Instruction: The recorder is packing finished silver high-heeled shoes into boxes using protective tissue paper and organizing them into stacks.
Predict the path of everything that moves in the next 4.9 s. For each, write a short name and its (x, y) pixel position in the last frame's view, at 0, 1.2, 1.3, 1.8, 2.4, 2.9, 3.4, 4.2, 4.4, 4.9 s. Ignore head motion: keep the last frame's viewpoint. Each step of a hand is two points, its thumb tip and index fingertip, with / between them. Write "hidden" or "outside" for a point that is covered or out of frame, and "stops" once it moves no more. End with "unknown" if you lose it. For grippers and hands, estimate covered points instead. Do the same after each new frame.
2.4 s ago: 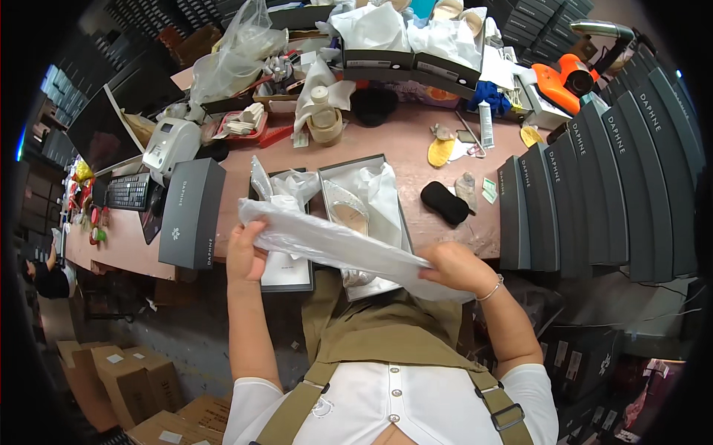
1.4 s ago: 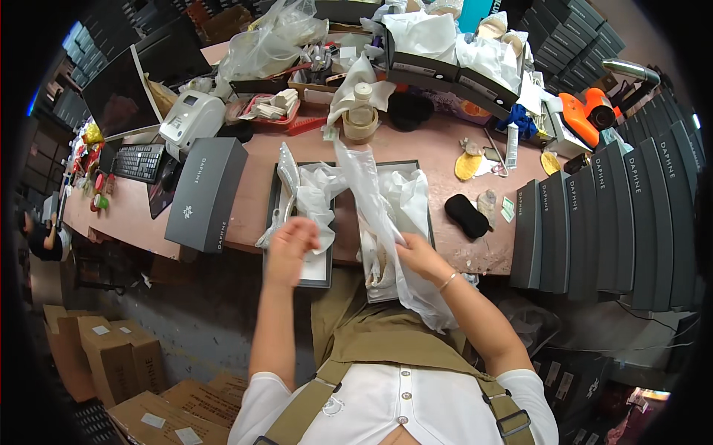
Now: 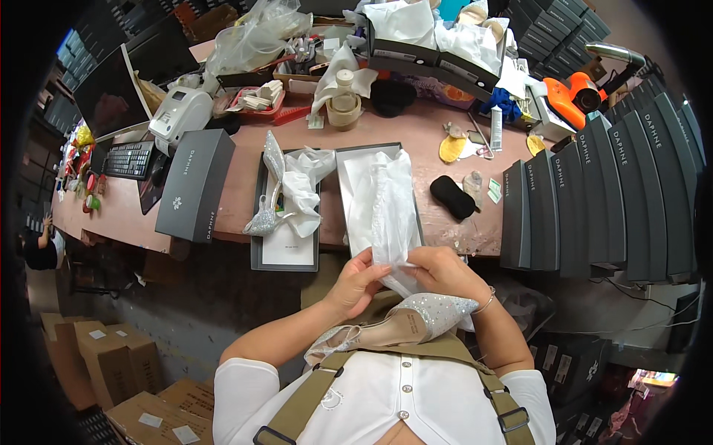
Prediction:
silver high-heeled shoe: (396, 326) (378, 305) (378, 307) (368, 293) (371, 292) (354, 294) (362, 296) (348, 285) (375, 275) (393, 291)
translucent wrapping sheet: (392, 239) (366, 235) (372, 239) (358, 241) (370, 243) (394, 255) (413, 259) (398, 245) (393, 231) (392, 242)
left hand: (384, 264)/(390, 247) (378, 288)/(386, 257) (385, 293)/(391, 263) (370, 276)/(376, 250) (360, 281)/(366, 260) (379, 255)/(377, 222) (381, 269)/(383, 238) (364, 248)/(363, 219) (374, 226)/(364, 198) (385, 241)/(373, 207)
right hand: (408, 272)/(408, 262) (424, 261)/(416, 249) (426, 258)/(414, 244) (430, 243)/(407, 224) (402, 231)/(394, 223) (403, 280)/(402, 275) (399, 298)/(401, 294) (446, 233)/(451, 236) (397, 212)/(399, 209) (407, 283)/(406, 251)

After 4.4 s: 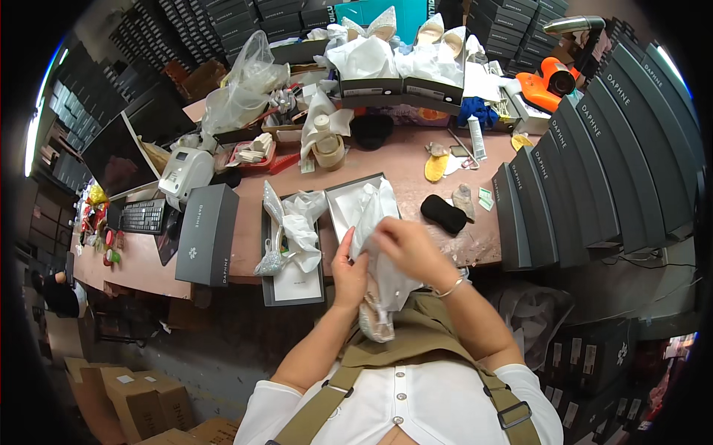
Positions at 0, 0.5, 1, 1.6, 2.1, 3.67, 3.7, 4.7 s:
silver high-heeled shoe: (373, 298) (390, 309) (389, 306) (393, 299) (389, 292) (403, 272) (402, 272) (375, 216)
translucent wrapping sheet: (384, 256) (386, 267) (381, 263) (386, 245) (387, 248) (383, 222) (382, 223) (378, 204)
translucent wrapping sheet: hidden (457, 283) (457, 283) (457, 283) (457, 283) (457, 283) (457, 283) (443, 283)
left hand: (368, 254)/(357, 230) (380, 266)/(366, 237) (376, 270)/(366, 239) (379, 263)/(367, 235) (379, 263)/(373, 234) (383, 246)/(371, 206) (382, 246)/(371, 207) (434, 297)/(431, 274)
right hand: (381, 238)/(383, 235) (404, 302)/(397, 272) (395, 288)/(393, 267) (398, 270)/(402, 238) (408, 271)/(404, 238) (400, 234)/(400, 211) (400, 235)/(400, 213) (451, 288)/(460, 270)

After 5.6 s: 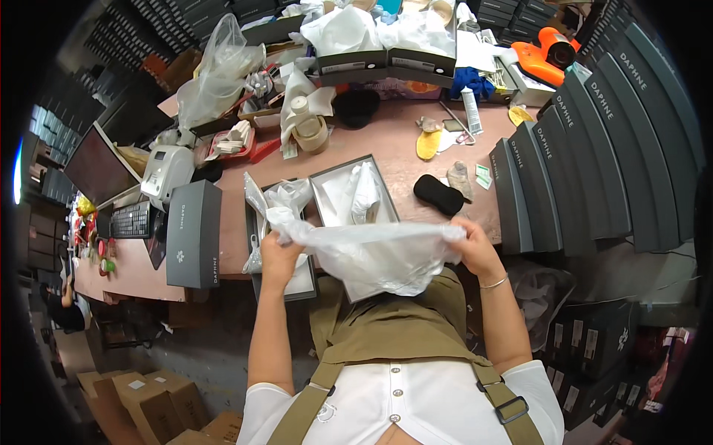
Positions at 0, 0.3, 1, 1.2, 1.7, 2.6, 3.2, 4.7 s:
translucent wrapping sheet: (373, 253) (363, 243) (369, 247) (372, 249) (370, 260) (367, 268) (380, 258) (350, 227)
left hand: (307, 237)/(303, 234) (287, 250)/(288, 250) (277, 262)/(279, 254) (275, 259)/(283, 261) (282, 265)/(297, 242) (307, 249)/(300, 227) (309, 249)/(307, 248) (275, 249)/(273, 241)
right hand: (447, 236)/(445, 236) (438, 217)/(439, 199) (460, 216)/(458, 212) (461, 225)/(460, 222) (401, 252)/(393, 220) (375, 256)/(378, 250) (467, 247)/(467, 234) (371, 221)/(366, 216)

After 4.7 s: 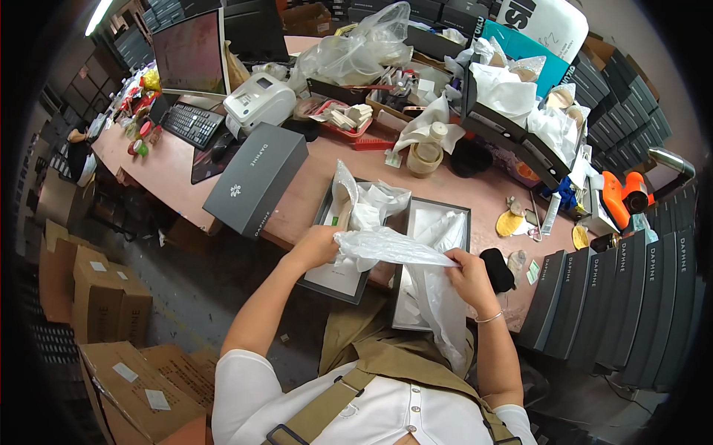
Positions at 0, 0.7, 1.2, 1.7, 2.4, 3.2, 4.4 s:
silver high-heeled shoe: (342, 204) (336, 254) (409, 378) (409, 378) (400, 359) (393, 341) (386, 336)
translucent wrapping sheet: (412, 256) (456, 224) (422, 270) (405, 293) (404, 299) (413, 310) (426, 321)
left hand: (339, 237)/(339, 228) (338, 266)/(351, 247) (406, 328)/(415, 313) (392, 324)/(434, 307) (407, 336)/(412, 317) (393, 325)/(402, 307) (408, 319)/(418, 290)
right hand: (449, 266)/(446, 259) (460, 257)/(457, 248) (436, 324)/(427, 300) (420, 354)/(406, 326) (447, 338)/(443, 320) (467, 318)/(467, 309) (467, 305)/(469, 294)

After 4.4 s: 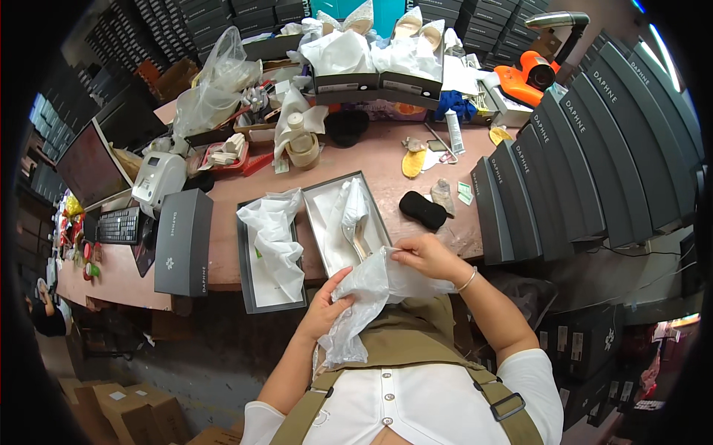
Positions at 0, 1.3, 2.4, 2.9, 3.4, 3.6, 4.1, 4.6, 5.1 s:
silver high-heeled shoe: (340, 323) (362, 318) (355, 310) (369, 295) (352, 281) (309, 246) (377, 221) (409, 216) (415, 254)
translucent wrapping sheet: (368, 291) (350, 275) (339, 260) (352, 246) (329, 239) (280, 218) (352, 186) (376, 187) (363, 220)
white shoe dust bag: (275, 237) (275, 237) (275, 237) (275, 237) (275, 237) (275, 237) (283, 247) (252, 181) (315, 179)
left hand: (352, 298)/(349, 268) (347, 281)/(332, 246) (335, 276)/(321, 243) (353, 272)/(338, 240) (330, 256)/(314, 230) (294, 227)/(267, 214) (274, 214)/(274, 216) (229, 175)/(218, 183) (308, 203)/(319, 170)
right hand: (395, 259)/(394, 247) (371, 313)/(363, 282) (356, 277)/(352, 254) (376, 265)/(367, 232) (373, 274)/(365, 237) (370, 323)/(352, 268) (439, 257)/(409, 246) (459, 240)/(429, 233) (481, 262)/(444, 261)

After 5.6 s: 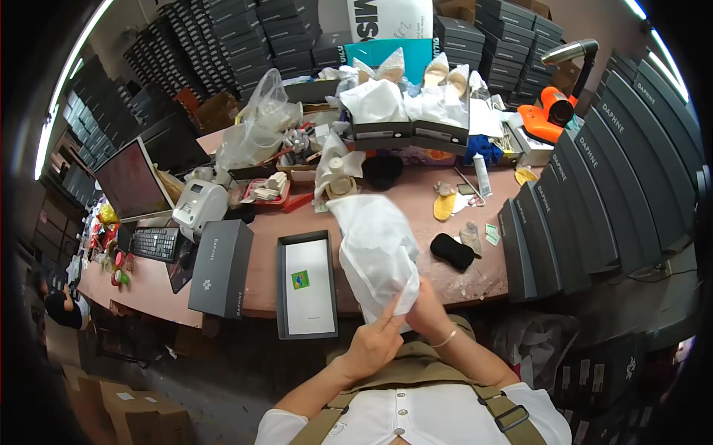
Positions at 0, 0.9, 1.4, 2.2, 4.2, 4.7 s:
silver high-heeled shoe: (378, 264) (386, 268) (379, 268) (494, 255) hidden hidden
translucent wrapping sheet: hidden (386, 244) (344, 242) (458, 226) hidden hidden
white shoe dust bag: (377, 254) (292, 274) (292, 274) (292, 274) (292, 274) (304, 282)
white shoe dust bag: (353, 252) (353, 252) (353, 252) (392, 169) (498, 226) (455, 243)
left hand: (396, 332)/(408, 307) (370, 299)/(360, 282) (375, 276)/(378, 267) (328, 165)/(328, 171) (344, 313)/(325, 295) (266, 308)/(271, 308)
right hand: (402, 279)/(392, 270) (396, 317)/(399, 300) (406, 337)/(397, 295) (528, 284)/(499, 267) (499, 247)/(496, 243) (295, 265)/(281, 252)

